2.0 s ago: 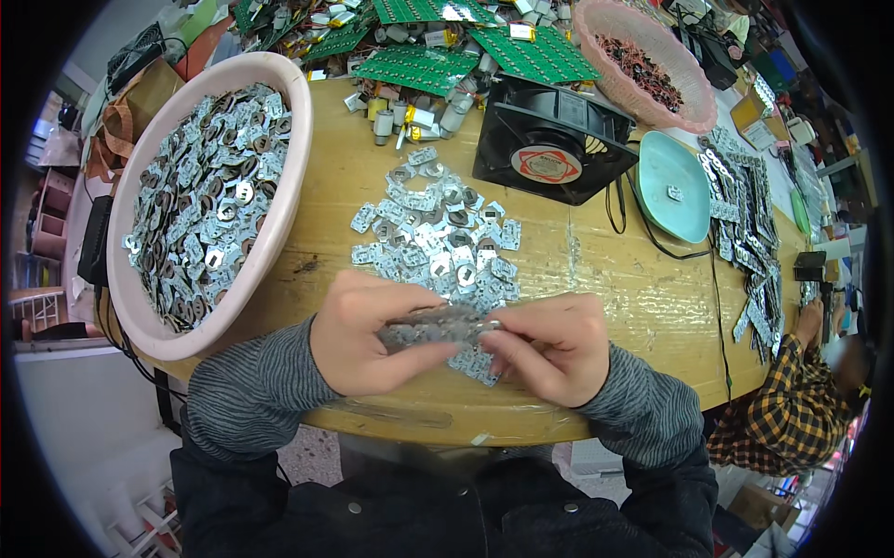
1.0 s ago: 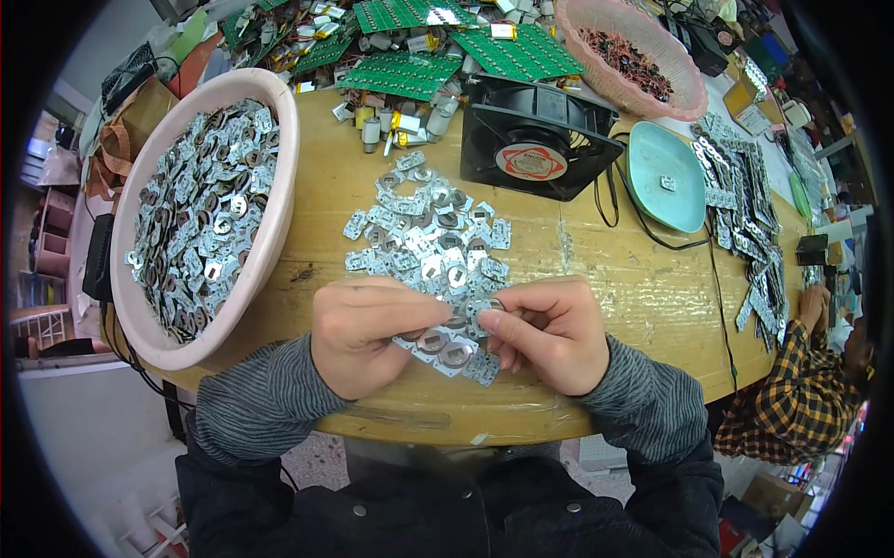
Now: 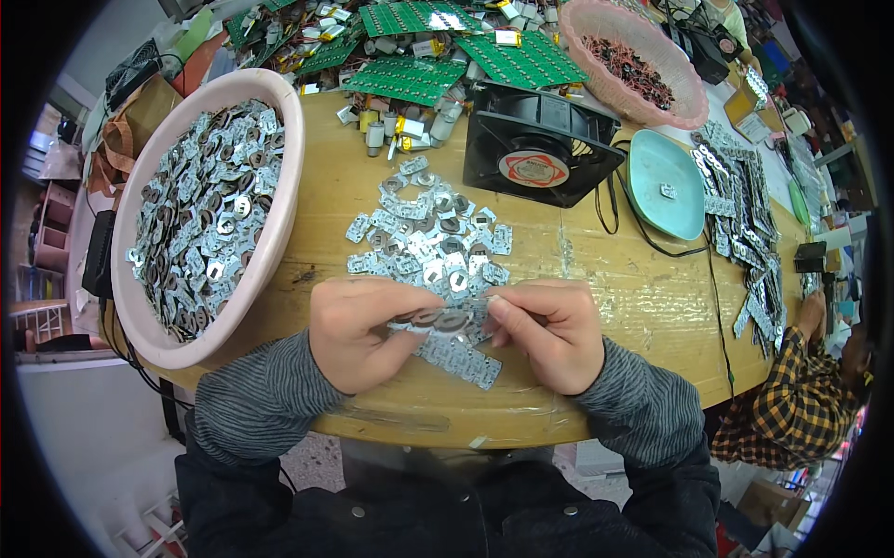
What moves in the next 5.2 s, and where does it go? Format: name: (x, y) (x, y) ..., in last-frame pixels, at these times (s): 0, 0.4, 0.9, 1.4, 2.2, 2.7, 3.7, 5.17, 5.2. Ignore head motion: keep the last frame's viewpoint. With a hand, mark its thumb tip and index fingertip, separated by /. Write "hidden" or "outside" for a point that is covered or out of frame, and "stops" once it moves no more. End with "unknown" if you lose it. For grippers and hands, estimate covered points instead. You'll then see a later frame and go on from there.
silver circuit board panel: (436, 321) (422, 306) (421, 316) (429, 330) (433, 311) (420, 324) (438, 366) (443, 361) (442, 360)
left hand: (417, 321)/(439, 300) (435, 321)/(438, 296) (442, 340)/(443, 313) (444, 344)/(445, 321) (449, 329)/(453, 315) (433, 331)/(438, 310) (433, 361)/(440, 333) (425, 353)/(444, 332) (426, 350)/(444, 329)
right hand: (491, 309)/(482, 307) (498, 315)/(486, 309) (492, 325)/(479, 332) (480, 338)/(471, 344) (491, 319)/(489, 318) (484, 314)/(475, 318) (480, 331)/(473, 332) (487, 324)/(480, 317) (488, 321)/(481, 315)

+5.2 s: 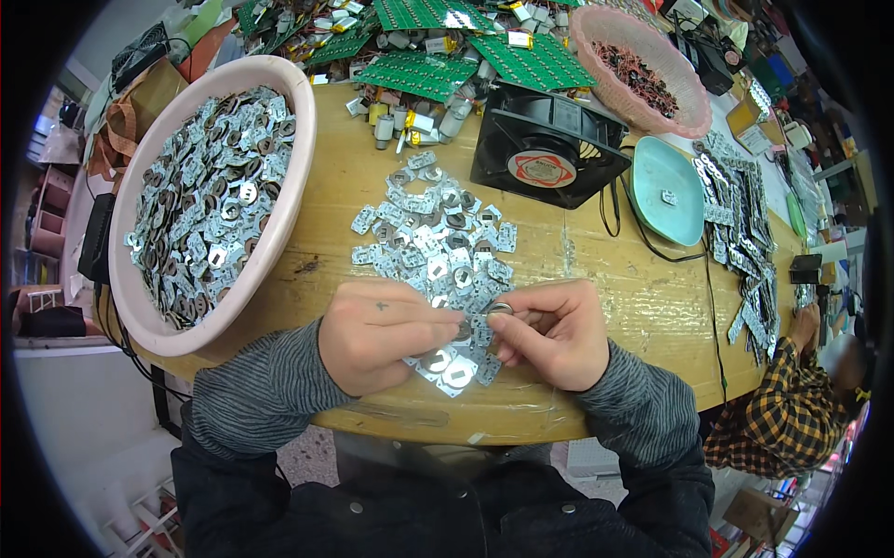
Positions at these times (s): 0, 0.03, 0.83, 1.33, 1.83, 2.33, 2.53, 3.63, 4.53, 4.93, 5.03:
silver circuit board panel: (446, 357) (444, 355) (434, 329) (426, 324) (440, 354) (446, 360) (448, 368) (424, 300) (427, 293) (421, 305) (414, 315)
left hand: (428, 349)/(448, 328) (429, 345)/(448, 325) (450, 341)/(454, 324) (445, 352)/(453, 336) (427, 339)/(455, 321) (408, 346)/(452, 328) (407, 352)/(456, 337) (448, 320)/(448, 306) (444, 303)/(444, 307) (429, 308)/(443, 295) (418, 307)/(439, 294)
right hand: (490, 321)/(483, 315) (491, 318)/(483, 313) (474, 343)/(473, 328) (493, 345)/(478, 349) (491, 330)/(482, 337) (493, 330)/(482, 335) (491, 326)/(483, 332) (470, 331)/(467, 322) (479, 304)/(479, 291) (484, 304)/(486, 299) (488, 295)/(480, 300)

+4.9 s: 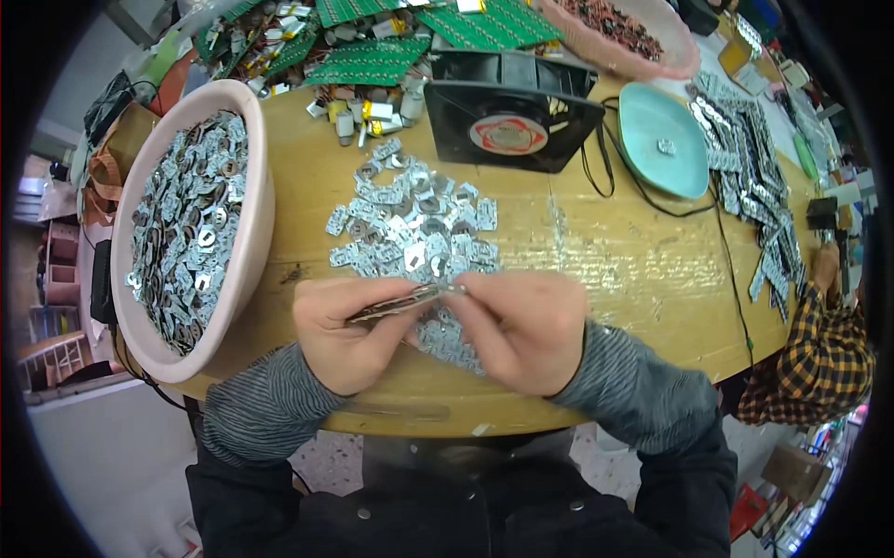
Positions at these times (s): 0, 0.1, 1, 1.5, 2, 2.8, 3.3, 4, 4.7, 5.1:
silver circuit board panel: (398, 303) (394, 313) (424, 360) (397, 320) (385, 311) (448, 314) (459, 310) (457, 303) (452, 323) (457, 321)
left hand: (410, 304)/(420, 290) (399, 304)/(416, 289) (409, 345)/(428, 306) (396, 309)/(406, 281) (413, 315)/(421, 304) (423, 330)/(441, 290) (431, 332)/(443, 293) (432, 328)/(440, 297) (439, 333)/(441, 316) (447, 340)/(440, 322)
right hand: (463, 293)/(465, 288) (467, 283)/(461, 289) (456, 306)/(451, 312) (471, 277)/(464, 288) (485, 289)/(472, 281) (494, 302)/(484, 302) (499, 304)/(496, 314) (524, 254)/(515, 258) (495, 334)/(476, 302) (490, 327)/(470, 307)

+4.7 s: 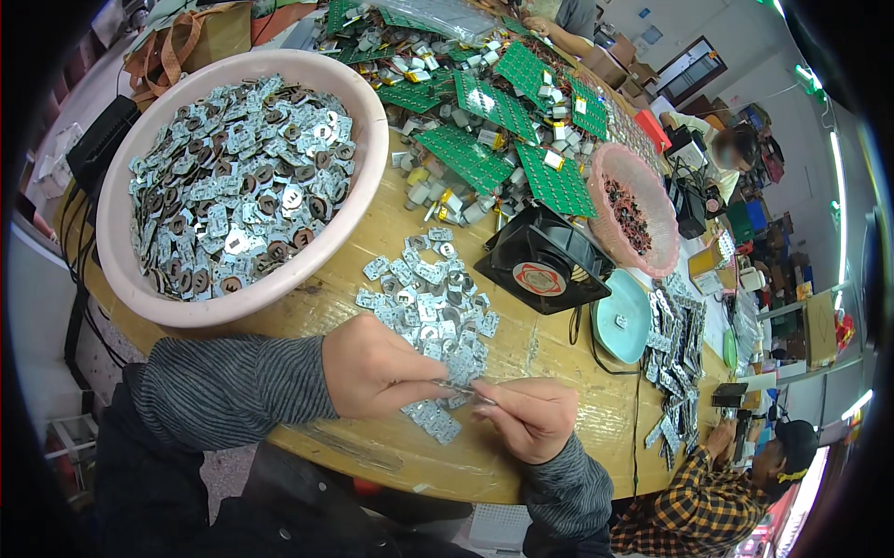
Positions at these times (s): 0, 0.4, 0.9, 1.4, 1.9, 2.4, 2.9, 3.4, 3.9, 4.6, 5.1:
left hand: (433, 393)/(443, 381) (440, 401)/(441, 385) (426, 376)/(458, 362) (419, 379)/(453, 367) (419, 383)/(453, 370) (439, 394)/(454, 379) (423, 379)/(451, 363) (407, 384)/(448, 372) (413, 375)/(448, 360) (432, 389)/(456, 371) (426, 383)/(451, 366)
right hand: (473, 409)/(475, 380) (468, 402)/(466, 382) (504, 372)/(499, 380) (490, 379)/(483, 390) (507, 361)/(491, 374) (470, 400)/(468, 382) (485, 383)/(480, 380) (472, 389)/(471, 388) (501, 360)/(488, 362) (480, 396)/(479, 381) (496, 389)/(488, 389)

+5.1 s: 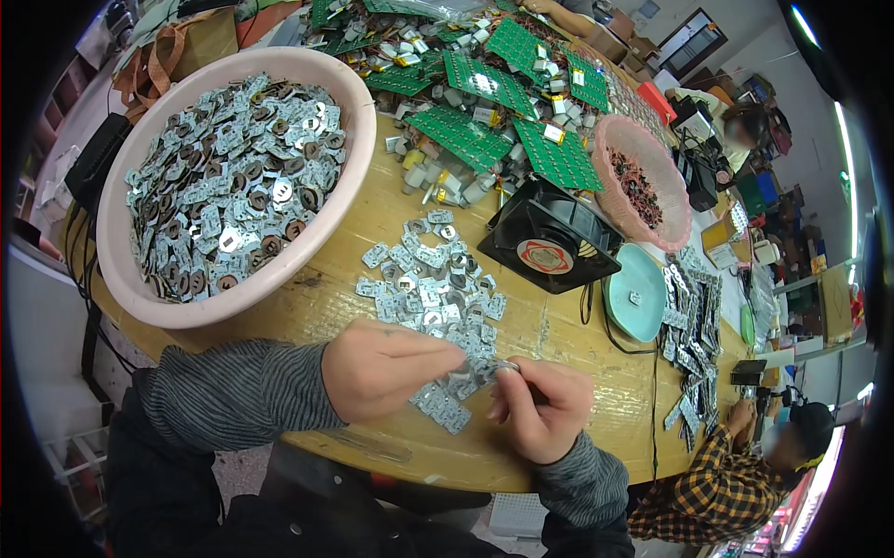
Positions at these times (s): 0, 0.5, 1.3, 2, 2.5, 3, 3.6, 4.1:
left hand: (428, 372)/(452, 353) (412, 374)/(452, 362) (437, 384)/(456, 364) (448, 379)/(458, 365) (441, 372)/(455, 361) (437, 362)/(448, 353) (443, 366)/(450, 352) (438, 361)/(448, 353)
right hand: (501, 375)/(493, 375) (482, 378)/(475, 380) (473, 387)/(464, 369) (486, 384)/(492, 369) (480, 380)/(486, 367) (474, 374)/(480, 359) stops

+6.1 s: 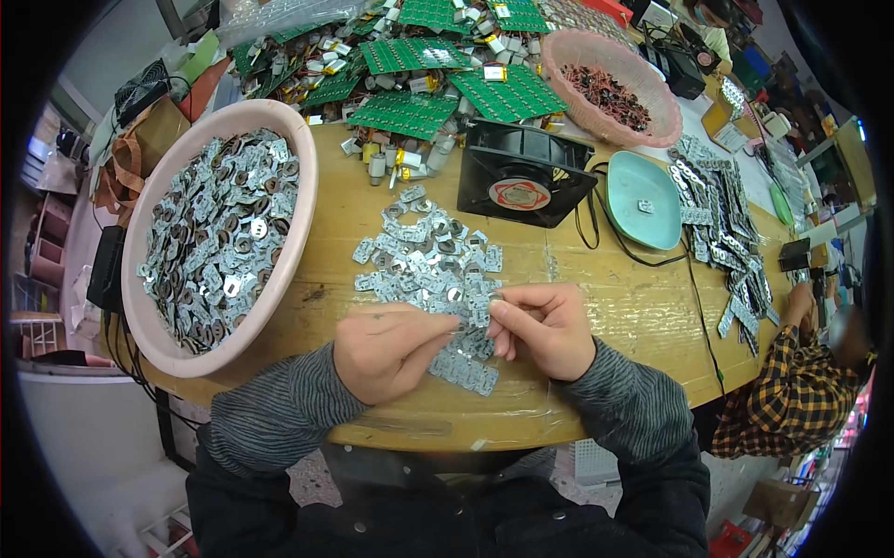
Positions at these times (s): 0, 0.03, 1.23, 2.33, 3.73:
silver circuit board panel: (471, 314) (469, 314) (462, 345) hidden hidden
silver circuit board strip: (464, 370) (464, 370) (464, 370) (446, 317) (456, 317)
left hand: (439, 335)/(453, 318) (441, 336)/(453, 319) (439, 346)/(453, 332) (401, 312)/(418, 299) (419, 333)/(433, 314)
right hand: (491, 308)/(480, 314) (490, 309)/(481, 319) (479, 354)/(469, 338) (515, 288)/(509, 293) (478, 324)/(478, 323)

